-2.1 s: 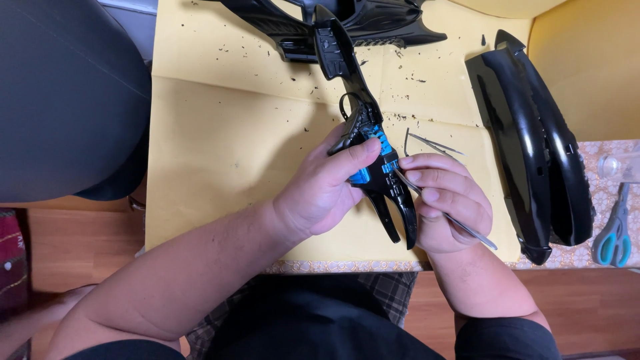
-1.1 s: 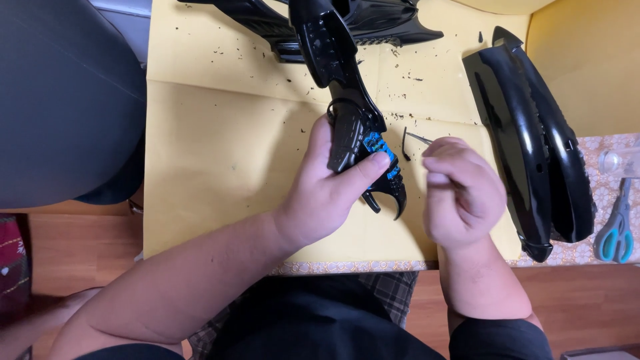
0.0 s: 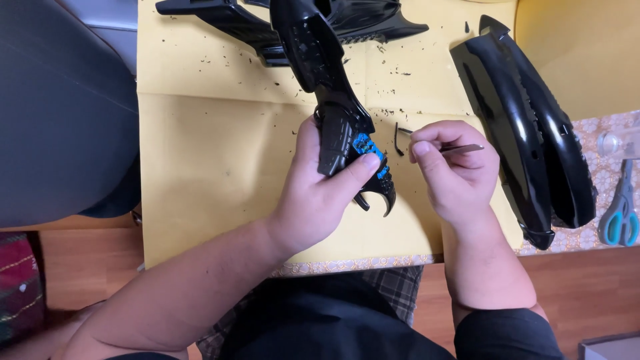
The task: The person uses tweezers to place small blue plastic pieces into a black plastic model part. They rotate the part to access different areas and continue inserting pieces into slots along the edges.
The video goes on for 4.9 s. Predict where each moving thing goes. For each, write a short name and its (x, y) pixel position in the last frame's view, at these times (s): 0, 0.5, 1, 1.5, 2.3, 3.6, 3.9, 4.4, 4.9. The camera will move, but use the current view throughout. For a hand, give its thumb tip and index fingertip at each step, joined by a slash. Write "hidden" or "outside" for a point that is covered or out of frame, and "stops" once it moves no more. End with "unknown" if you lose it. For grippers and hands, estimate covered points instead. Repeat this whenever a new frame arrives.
black model part with blue inserts: (345, 125) (344, 120) (352, 114) (347, 115) (355, 121) (334, 118) stops
curved-tip metal tweezers: (450, 150) (453, 162) (466, 151) (452, 150) (423, 172) (417, 190) (413, 193) (411, 198) (412, 202)
left hand: (371, 158)/(350, 129) (352, 144)/(348, 123) (351, 135)/(363, 90) (342, 121)/(361, 92) (353, 129)/(361, 109) (341, 116)/(336, 112) (343, 114)/(336, 113) (341, 116)/(339, 115) (342, 116)/(343, 116)
right hand: (418, 141)/(417, 144) (430, 154)/(414, 153) (455, 143)/(425, 136) (444, 163)/(435, 144) (412, 177)/(408, 165) (398, 192)/(403, 178) (390, 192)/(395, 178) (387, 197)/(392, 182) (391, 201)/(394, 186)

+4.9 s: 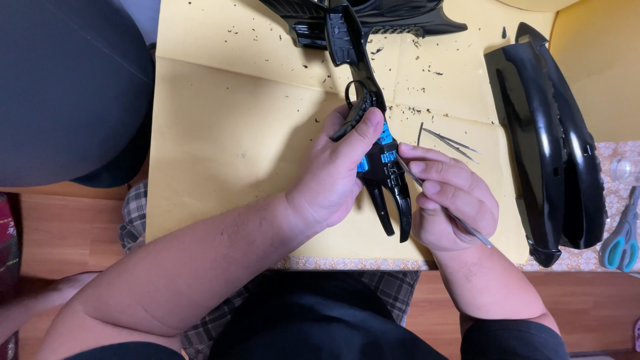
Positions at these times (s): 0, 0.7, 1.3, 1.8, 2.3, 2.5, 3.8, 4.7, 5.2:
black model part with blue inserts: (369, 110) (370, 109) (386, 117) (392, 118) (387, 115) (379, 111) (387, 120) (391, 122) (390, 125)
curved-tip metal tweezers: (445, 209) (495, 199) (439, 148) (437, 146) (439, 151) (449, 162) (530, 167) (464, 163) (459, 161)
left hand: (379, 110)/(372, 110) (387, 112)/(366, 99) (404, 149)/(388, 97) (407, 152)/(394, 105) (400, 150)/(386, 102) (396, 146)/(369, 92) (398, 147)/(389, 89) (397, 157)/(395, 109) (397, 160)/(394, 108)
right hand: (424, 205)/(426, 189) (475, 183)/(468, 164) (410, 171)/(414, 150) (410, 179)/(411, 151) (413, 172)/(413, 152) (405, 166)/(414, 155) (557, 154)/(502, 148) (474, 167)/(462, 158) (469, 165)/(457, 159)

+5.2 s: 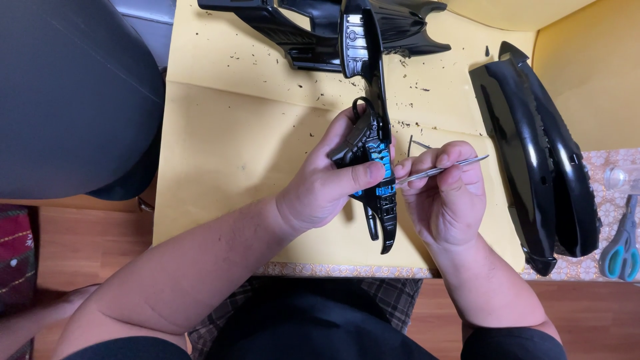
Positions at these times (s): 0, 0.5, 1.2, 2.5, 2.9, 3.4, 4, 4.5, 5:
curved-tip metal tweezers: (441, 170) (438, 169) (439, 172) (442, 175) (439, 175) (438, 177) (456, 178) (452, 176) (460, 178)
left hand: (379, 169)/(379, 122) (380, 171)/(380, 125) (381, 170)/(381, 127) (379, 170)/(391, 123) (380, 172)/(391, 124) (378, 173)/(392, 126) (385, 172)/(385, 131) (384, 171)/(383, 127) (385, 169)/(378, 118)
right hand: (450, 174)/(440, 168) (445, 171)/(435, 169) (453, 172)/(439, 171) (454, 178)/(441, 173) (450, 177)/(438, 174) (449, 179)/(436, 178) (463, 182)/(453, 176) (460, 179)/(451, 173) (468, 184)/(458, 174)

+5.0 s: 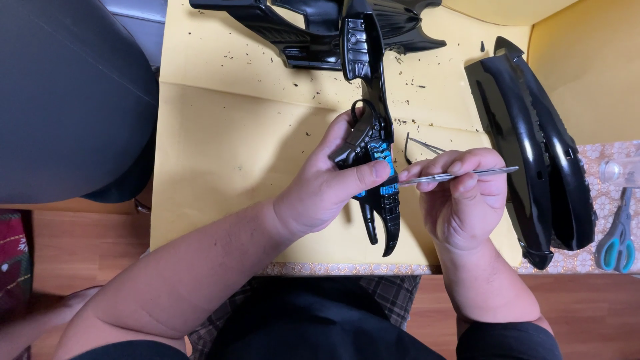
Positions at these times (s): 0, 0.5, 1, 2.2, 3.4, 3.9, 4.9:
black model part with blue inserts: (374, 137) (372, 135) (357, 109) (365, 103) (370, 118) stops
curved-tip metal tweezers: (457, 176) (459, 178) hidden (386, 168) stops
thin black plastic strip: (406, 148) (406, 148) (406, 148) (409, 148) (376, 171) stops
left hand: (383, 167)/(375, 117) (386, 164)/(375, 127) (377, 146)/(362, 91) (376, 132)/(368, 85) (378, 139)/(373, 107) (376, 136)/(374, 109) (377, 138)/(374, 114)
right hand: (465, 181)/(455, 172) (463, 181)/(453, 175) (421, 153)/(423, 160) (404, 159)/(413, 158) (381, 167)/(379, 167) (383, 166)/(387, 172) (381, 165)/(381, 167)

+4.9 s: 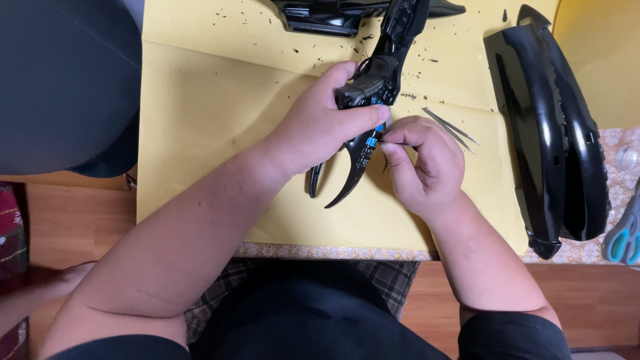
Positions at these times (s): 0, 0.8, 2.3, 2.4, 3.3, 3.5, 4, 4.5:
left hand: (385, 110)/(382, 84) (383, 112)/(374, 77) (386, 111)/(373, 69) (388, 109)/(373, 67) (386, 103)/(369, 73) (387, 106)/(372, 79) stops
right hand: (388, 141)/(388, 143) (390, 143)/(386, 142) (385, 140)/(381, 137) (380, 145)/(381, 141) (404, 128)/(399, 133) (394, 132)/(390, 136) (386, 133)/(384, 138) (388, 135)/(386, 141)

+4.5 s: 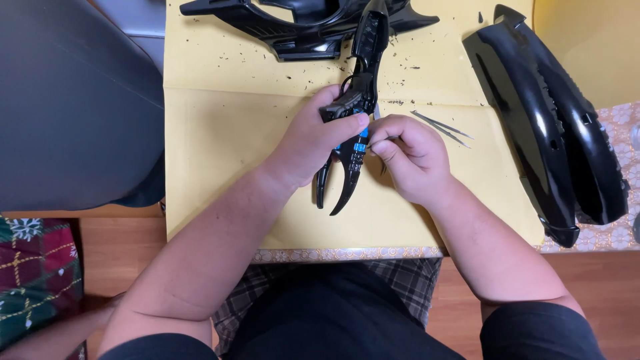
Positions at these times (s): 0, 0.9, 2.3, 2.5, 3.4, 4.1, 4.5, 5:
black model part with blue inserts: (357, 103) (356, 102) (356, 104) (357, 103) (360, 93) (361, 94) (352, 88) (387, 134)
thin black plastic strip: (376, 144) (376, 141) (375, 145) (376, 144) (379, 155) (370, 120) stops
left hand: (370, 116)/(361, 95) (369, 114)/(361, 93) (365, 116)/(360, 97) (364, 116)/(360, 96) (371, 130)/(363, 77) (374, 136)/(343, 65) (363, 109)/(352, 56) (370, 140)/(380, 116)
right hand: (374, 139)/(375, 145) (376, 135)/(373, 141) (377, 140)/(376, 144) (376, 140)/(375, 144) (385, 152)/(383, 156) (374, 153)/(378, 162) (425, 114)/(434, 98) (410, 94)/(413, 68)

